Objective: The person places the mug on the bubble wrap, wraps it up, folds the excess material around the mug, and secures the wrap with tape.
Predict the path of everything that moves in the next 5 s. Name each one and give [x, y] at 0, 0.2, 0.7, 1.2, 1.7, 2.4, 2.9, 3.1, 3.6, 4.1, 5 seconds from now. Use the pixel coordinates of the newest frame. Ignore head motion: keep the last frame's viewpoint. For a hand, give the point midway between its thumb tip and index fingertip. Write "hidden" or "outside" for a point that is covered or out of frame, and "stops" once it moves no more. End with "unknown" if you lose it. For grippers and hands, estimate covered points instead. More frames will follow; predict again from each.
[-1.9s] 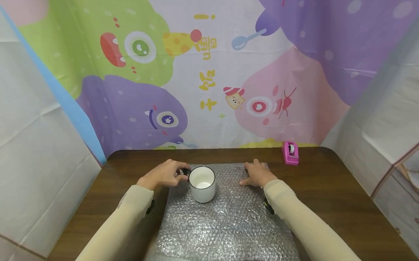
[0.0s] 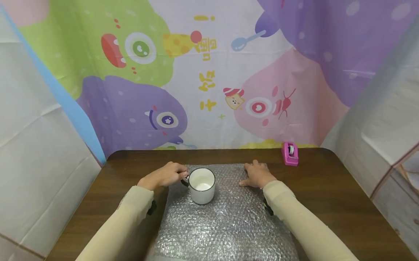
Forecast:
white enamel mug with black handle: [202, 186] [202, 186] [203, 184] [205, 183] [208, 184] [217, 184] [220, 188] [221, 189] stops
left hand: [183, 173] [181, 174] [181, 175] [183, 175] [185, 175] [193, 176] [197, 180] [197, 181] [199, 183] [198, 184] [205, 182]

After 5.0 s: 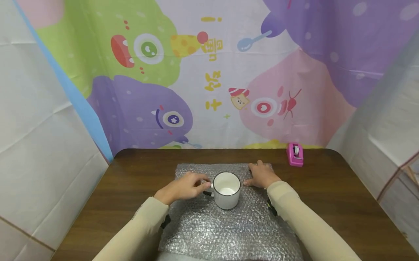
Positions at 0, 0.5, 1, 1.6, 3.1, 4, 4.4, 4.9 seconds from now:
left hand: [209, 181] [204, 175] [200, 163] [195, 150] [185, 153] [184, 162] stops

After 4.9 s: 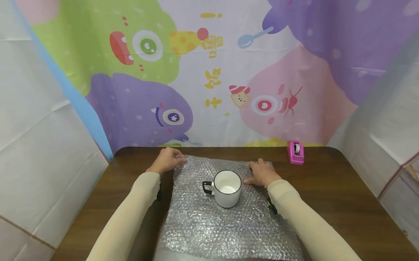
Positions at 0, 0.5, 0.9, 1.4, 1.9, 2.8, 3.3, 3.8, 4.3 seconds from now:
left hand: [185, 159] [185, 156] [186, 155] [188, 154] [192, 152] [198, 151] [203, 152] [209, 153] [216, 157]

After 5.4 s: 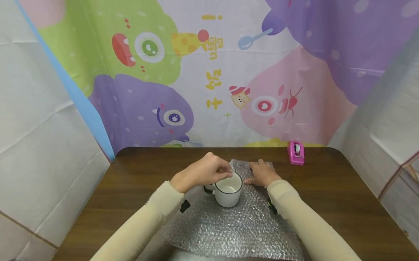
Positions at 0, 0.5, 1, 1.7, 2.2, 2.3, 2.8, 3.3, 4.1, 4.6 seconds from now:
left hand: [229, 172] [230, 174] [231, 176] [231, 176] [231, 178] [231, 178] [231, 180] [223, 178] [219, 175] [220, 176]

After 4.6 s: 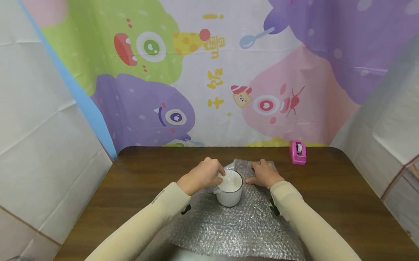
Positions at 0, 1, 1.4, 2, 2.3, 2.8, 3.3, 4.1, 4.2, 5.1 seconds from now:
right hand: [245, 170] [246, 172] [247, 174] [259, 187] [262, 197] [270, 227] [274, 248] [279, 249] [279, 249] [279, 245]

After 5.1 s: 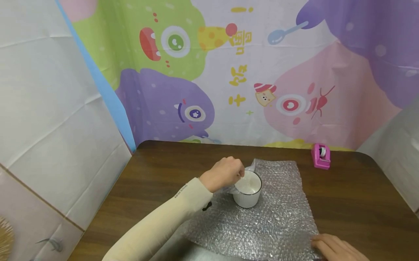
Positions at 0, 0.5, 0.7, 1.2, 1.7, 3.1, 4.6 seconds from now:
right hand: [300, 253] [309, 243] [310, 242] [311, 235] [311, 229] [304, 214] [298, 204]

